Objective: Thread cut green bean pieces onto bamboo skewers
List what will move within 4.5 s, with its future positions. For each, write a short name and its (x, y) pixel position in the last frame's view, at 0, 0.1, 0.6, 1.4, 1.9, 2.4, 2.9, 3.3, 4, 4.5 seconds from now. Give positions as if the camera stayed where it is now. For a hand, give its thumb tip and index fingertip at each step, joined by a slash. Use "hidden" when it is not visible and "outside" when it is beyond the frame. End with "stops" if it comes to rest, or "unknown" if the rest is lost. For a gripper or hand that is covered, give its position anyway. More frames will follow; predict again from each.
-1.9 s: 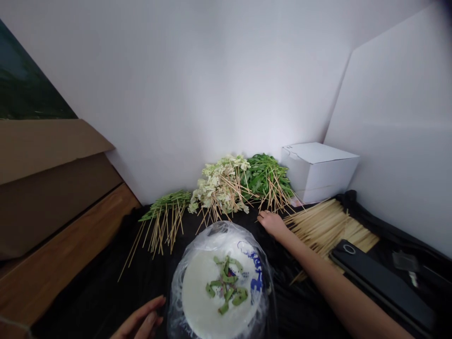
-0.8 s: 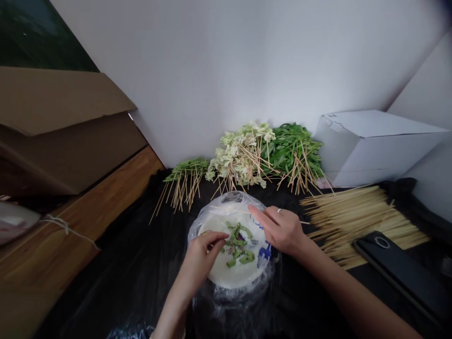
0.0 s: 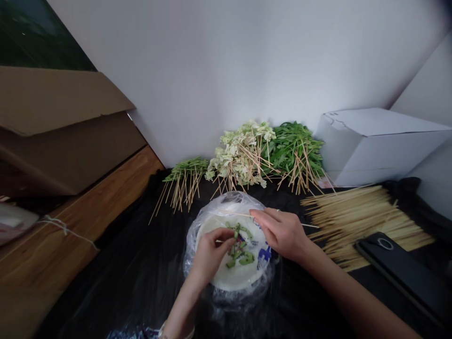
bamboo skewer: (275, 220) (273, 221) (268, 227) (268, 232) (268, 228) (269, 227) (270, 225) (267, 227) stops
green bean piece: (234, 234) (226, 233) (211, 227) (234, 232) (236, 228) (236, 228) (238, 226) (237, 227) stops
green bean piece: hidden hidden hidden hidden hidden hidden (228, 251) (213, 234) (209, 233) (214, 230)
left hand: (235, 240)/(236, 236) (227, 237)/(226, 231) (212, 229)/(212, 224) (230, 236)/(230, 233) (226, 252)/(234, 254) (241, 259)/(248, 262) (240, 255)/(243, 251) (221, 237)/(218, 229) (217, 233)/(214, 229) (216, 233)/(215, 222)
right hand: (262, 221)/(250, 213) (263, 222)/(249, 214) (257, 231)/(243, 226) (254, 234)/(242, 230) (255, 230)/(244, 226) (255, 230)/(245, 226) (257, 227)/(246, 223) (256, 228)/(245, 225) (256, 235)/(243, 230) (257, 232)/(244, 228)

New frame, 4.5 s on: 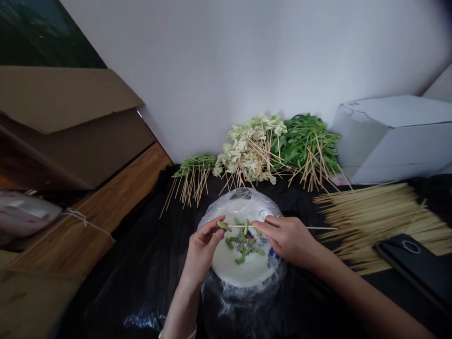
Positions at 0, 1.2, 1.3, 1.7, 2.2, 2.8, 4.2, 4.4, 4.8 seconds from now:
green bean piece: (223, 226) (224, 224) (223, 224) (223, 223) (243, 218) stops
left hand: (225, 229)/(224, 218) (225, 227)/(226, 223) (227, 229)/(225, 223) (230, 230)/(229, 226) (234, 227)/(243, 224) (243, 232)/(245, 227) (226, 228)/(227, 224) stops

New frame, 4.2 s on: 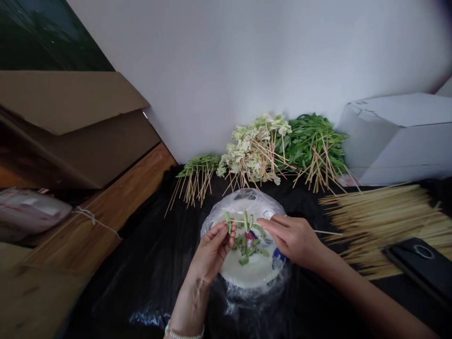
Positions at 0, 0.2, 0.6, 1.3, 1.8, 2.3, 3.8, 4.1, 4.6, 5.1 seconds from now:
green bean piece: (228, 221) (228, 221) (229, 221) (244, 221) (245, 219) (245, 219) (243, 224) (242, 224) (247, 219) (246, 221)
green bean piece: hidden hidden hidden hidden hidden hidden (227, 221) (231, 223) (244, 220) (243, 221)
left hand: (231, 228)/(231, 224) (230, 227)/(229, 223) (231, 227)/(230, 222) (242, 232)/(243, 228) (240, 240)/(243, 237) (239, 223)/(239, 226) (226, 226)/(226, 220) (235, 227)/(231, 223) (253, 250)/(253, 244) (247, 251)/(251, 249)

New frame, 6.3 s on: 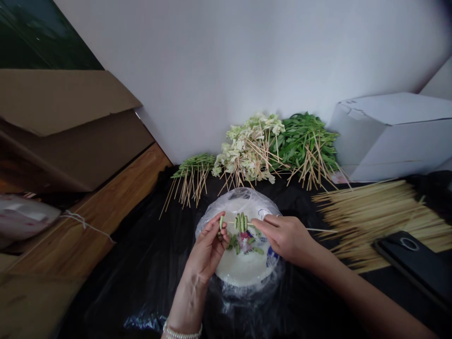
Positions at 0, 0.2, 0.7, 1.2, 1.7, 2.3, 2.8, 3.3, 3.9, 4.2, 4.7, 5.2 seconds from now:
green bean piece: (221, 222) (222, 224) (221, 222) (222, 222) (223, 223) (226, 225) (235, 221) (237, 215) (236, 216) (235, 219) (234, 222) (234, 223)
green bean piece: hidden hidden hidden hidden hidden hidden hidden (227, 236) (228, 225) (224, 220) stops
left hand: (223, 223)/(222, 213) (224, 224)/(223, 216) (224, 224)/(222, 215) (221, 225)/(220, 217) (225, 224)/(225, 219) (229, 227)/(228, 224) (234, 227)/(231, 221) (229, 240)/(234, 235) (228, 233)/(230, 226) (226, 226)/(224, 215) (224, 225)/(221, 215) (226, 226)/(225, 217)

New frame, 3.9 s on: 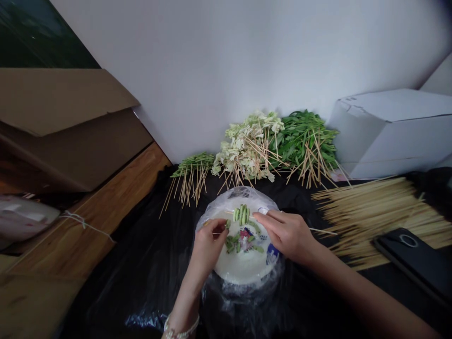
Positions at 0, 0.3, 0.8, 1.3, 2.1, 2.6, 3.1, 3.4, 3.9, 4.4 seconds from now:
green bean piece: (248, 216) (246, 219) (245, 221) (244, 222) (246, 220) (246, 222) (247, 218) (247, 220) (247, 220) (245, 225)
green bean piece: (244, 215) (243, 218) (241, 220) (241, 222) (243, 219) (242, 221) (244, 217) (243, 219) (243, 219) (242, 224)
green bean piece: (242, 215) (240, 218) (239, 220) (238, 222) (240, 219) (239, 221) (241, 217) (240, 219) (241, 219) (239, 224)
green bean piece: (239, 215) (237, 218) (237, 220) (236, 222) (237, 219) (236, 222) (238, 217) (237, 219) (238, 219) (236, 224)
green bean piece: (236, 215) (234, 218) (234, 221) (233, 222) (235, 219) (234, 222) (235, 217) (235, 219) (235, 219) (233, 224)
green bean piece: hidden hidden hidden hidden hidden hidden (228, 222) (221, 216) (224, 218) (226, 222)
left hand: (228, 232)/(230, 225) (226, 225)/(223, 214) (223, 225)/(221, 214) (226, 225)/(224, 216) (232, 231)/(231, 224) (227, 240)/(235, 240) (232, 228)/(231, 222) (225, 223)/(221, 217) (224, 222)/(223, 218) (226, 226)/(224, 223)
right hand: (265, 222)/(253, 216) (263, 224)/(252, 219) (263, 227)/(251, 221) (263, 228)/(250, 222) (264, 227)/(252, 222) (264, 228)/(251, 222) (265, 223)/(253, 219) (263, 225)/(252, 220) (263, 226)/(252, 220) (265, 228)/(251, 225)

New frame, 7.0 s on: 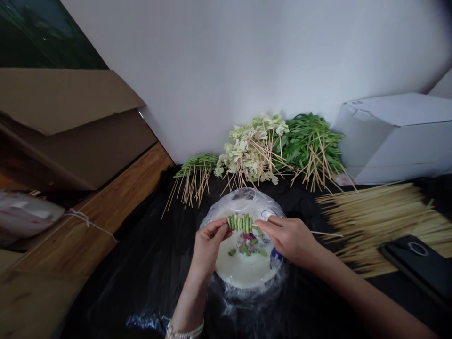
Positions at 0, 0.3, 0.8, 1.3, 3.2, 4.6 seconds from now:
bamboo skewer: (282, 229) (282, 230) (276, 231) (222, 212) hidden hidden
green bean piece: (251, 224) (251, 228) (248, 227) (203, 204) hidden hidden
green bean piece: (247, 223) (247, 227) (244, 226) (199, 202) hidden hidden
green bean piece: (244, 223) (244, 227) (241, 225) (196, 201) hidden hidden
green bean piece: (242, 223) (241, 227) (238, 226) (192, 200) hidden hidden
green bean piece: (239, 223) (239, 227) (236, 226) (189, 199) hidden hidden
green bean piece: (236, 222) (235, 225) (233, 224) (186, 198) hidden hidden
green bean piece: (233, 222) (232, 225) (229, 224) (182, 197) hidden hidden
green bean piece: (230, 222) (229, 225) (226, 225) (179, 196) hidden hidden
left hand: (232, 225)/(229, 221) (231, 230)/(227, 226) (237, 232)/(238, 225) (209, 220)/(206, 212) unknown
right hand: (267, 228)/(256, 225) (267, 230)/(255, 229) (264, 231)/(253, 229) (263, 231)/(256, 234) (273, 210)/(267, 208) (274, 218)/(268, 217)

